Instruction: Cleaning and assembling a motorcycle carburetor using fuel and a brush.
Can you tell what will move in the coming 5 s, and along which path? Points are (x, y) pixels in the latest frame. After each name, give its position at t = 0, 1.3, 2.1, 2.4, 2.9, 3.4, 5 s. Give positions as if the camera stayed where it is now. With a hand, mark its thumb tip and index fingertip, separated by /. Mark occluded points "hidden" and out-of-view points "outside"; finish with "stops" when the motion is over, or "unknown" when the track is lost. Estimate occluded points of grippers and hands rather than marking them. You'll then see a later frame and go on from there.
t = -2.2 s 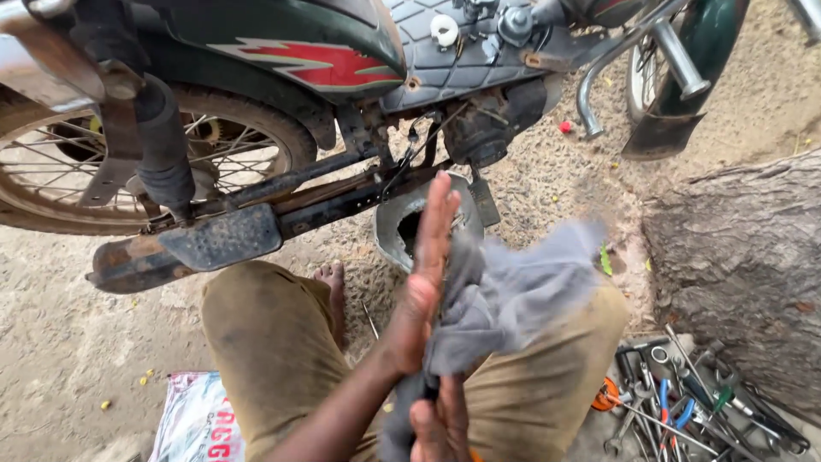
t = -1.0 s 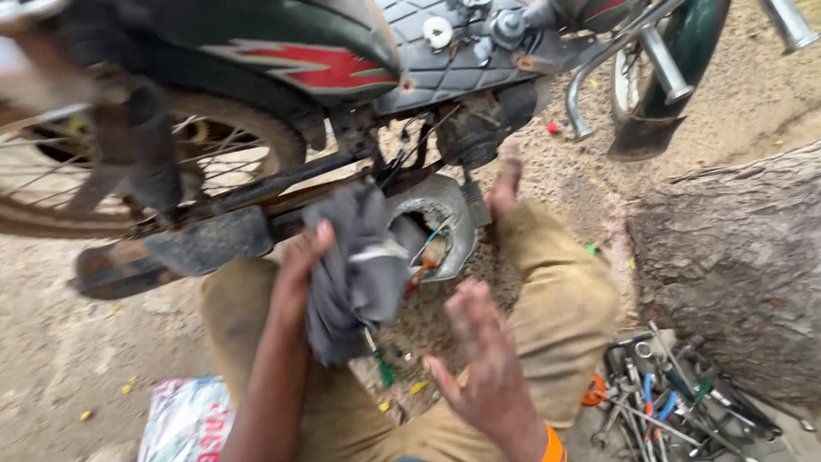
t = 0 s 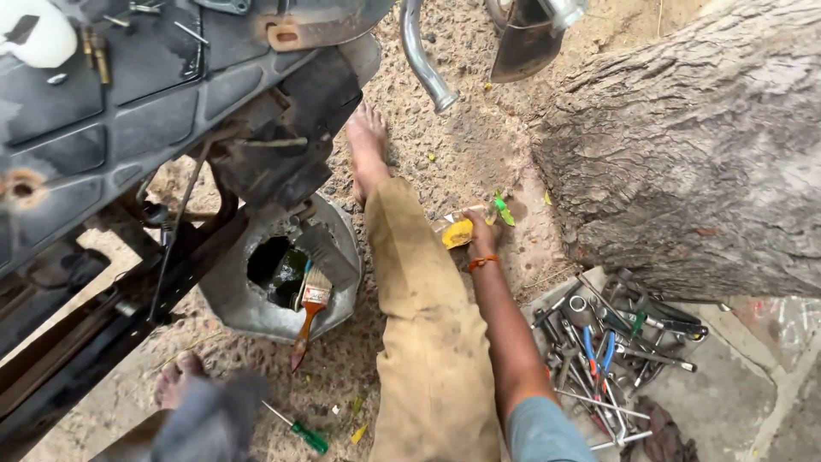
grey cloth rag: (205, 421) (367, 345) (228, 436) outside outside (349, 461) hidden
plastic fuel bottle with green cap: (467, 227) (476, 208) stops
left hand: (92, 398)/(80, 375) outside/(301, 366) (276, 406)/(278, 359) (268, 422)/(221, 372) (218, 454)/(211, 382) outside/(373, 434) outside
right hand: (465, 210)/(474, 215) (377, 378)/(371, 351) outside/(184, 460) outside/(207, 440) outside (381, 456)/(366, 362) unknown

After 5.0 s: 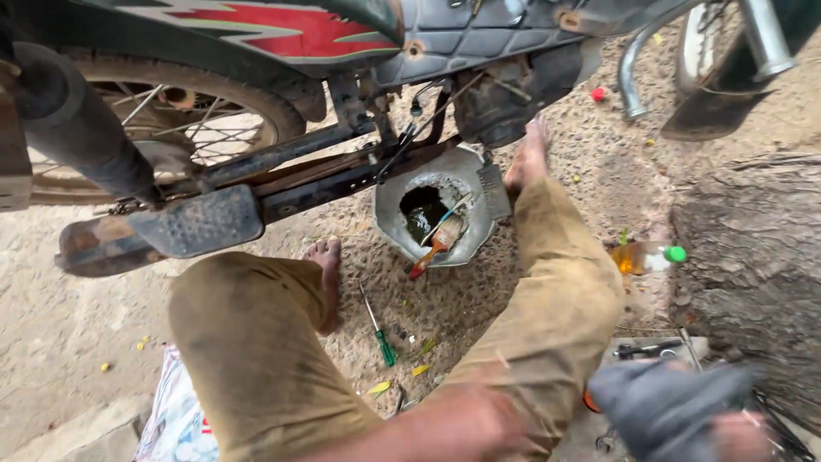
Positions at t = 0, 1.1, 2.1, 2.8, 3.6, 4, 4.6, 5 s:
grey cloth rag: hidden hidden (528, 422) (254, 332) (325, 426) stops
green-handled screwdriver: (378, 330) (388, 346) (437, 265) (434, 344) (537, 262) (514, 250) (515, 274) (547, 242)
orange-handled paintbrush: (437, 244) (433, 216) (456, 204) stops
grey metal carburetor body: hidden hidden outside outside outside outside (360, 321) (422, 233)
left hand: (501, 426)/(509, 429) (352, 235)/(363, 214) (487, 425)/(501, 419) (218, 296)/(234, 287) (544, 74)/outside outside (425, 310)/(445, 208) (417, 257)/(419, 197)

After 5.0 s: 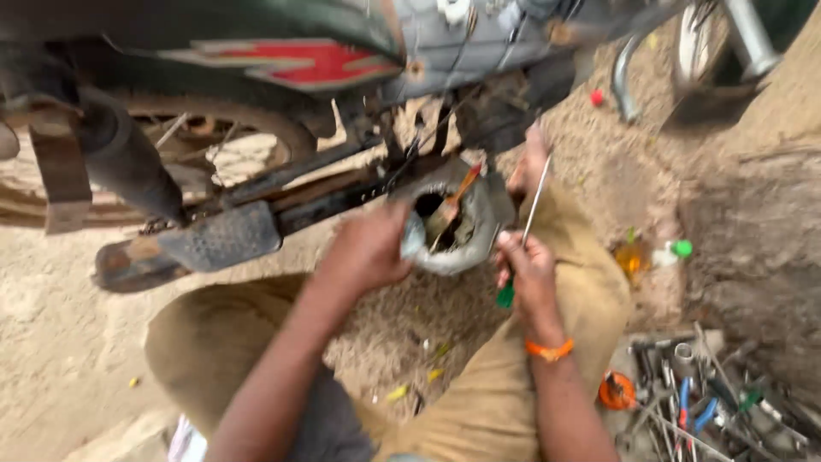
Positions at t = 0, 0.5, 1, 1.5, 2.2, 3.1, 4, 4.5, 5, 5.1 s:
grey cloth rag: (331, 421) (331, 421) (331, 421) (313, 407) (428, 367) (358, 381) (381, 381) (362, 383) (414, 413) (420, 416)
green-handled screwdriver: (523, 244) (453, 326) (368, 425) stops
grey metal carburetor body: (412, 239) (417, 290) (412, 264) (402, 253) (367, 285) (376, 284) (364, 264) (371, 268) (346, 260) (351, 259)
left hand: (408, 261)/(408, 206) (418, 311)/(420, 240) (436, 298)/(417, 223) (391, 269)/(408, 225) (349, 256)/(370, 246) (368, 266)/(384, 268) (361, 253)/(366, 252) (373, 256)/(374, 255) (322, 231)/(342, 232) (325, 231)/(348, 234)
right hand: (505, 247)/(505, 254) (528, 427)/(521, 435) (450, 444)/(441, 428) (322, 437)/(321, 428) (467, 301)/(459, 292) (393, 299)/(390, 292) (398, 335)/(394, 319) (386, 305)/(384, 289) unknown

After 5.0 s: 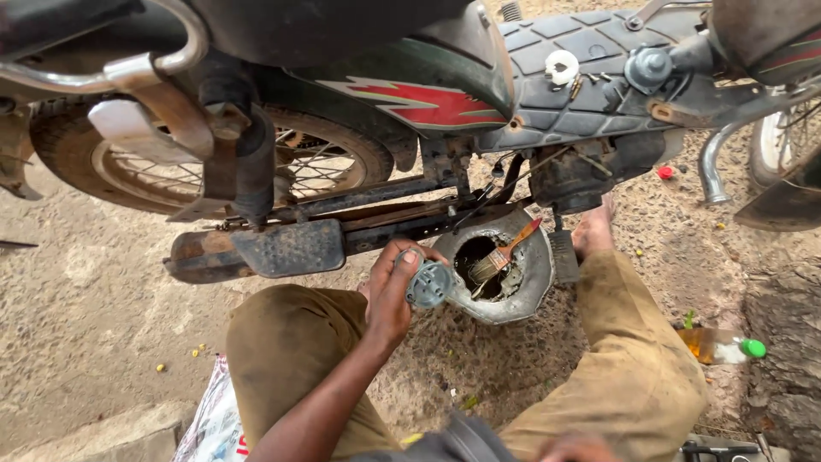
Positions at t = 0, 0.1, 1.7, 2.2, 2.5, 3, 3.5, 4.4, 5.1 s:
grey cloth rag: (464, 446) (470, 452) hidden hidden hidden hidden hidden hidden (412, 400)
plastic fuel bottle with green cap: (718, 346) (718, 346) (718, 346) (718, 346) (718, 346) (718, 346) (718, 346) (669, 339) (711, 310)
grey metal carburetor body: (430, 284) (435, 284) (572, 315) (552, 292) (542, 281) (527, 264) (506, 256) (487, 251) (491, 232)
left hand: (412, 253)/(426, 256) (415, 253)/(432, 259) (559, 302)/(575, 274) unknown

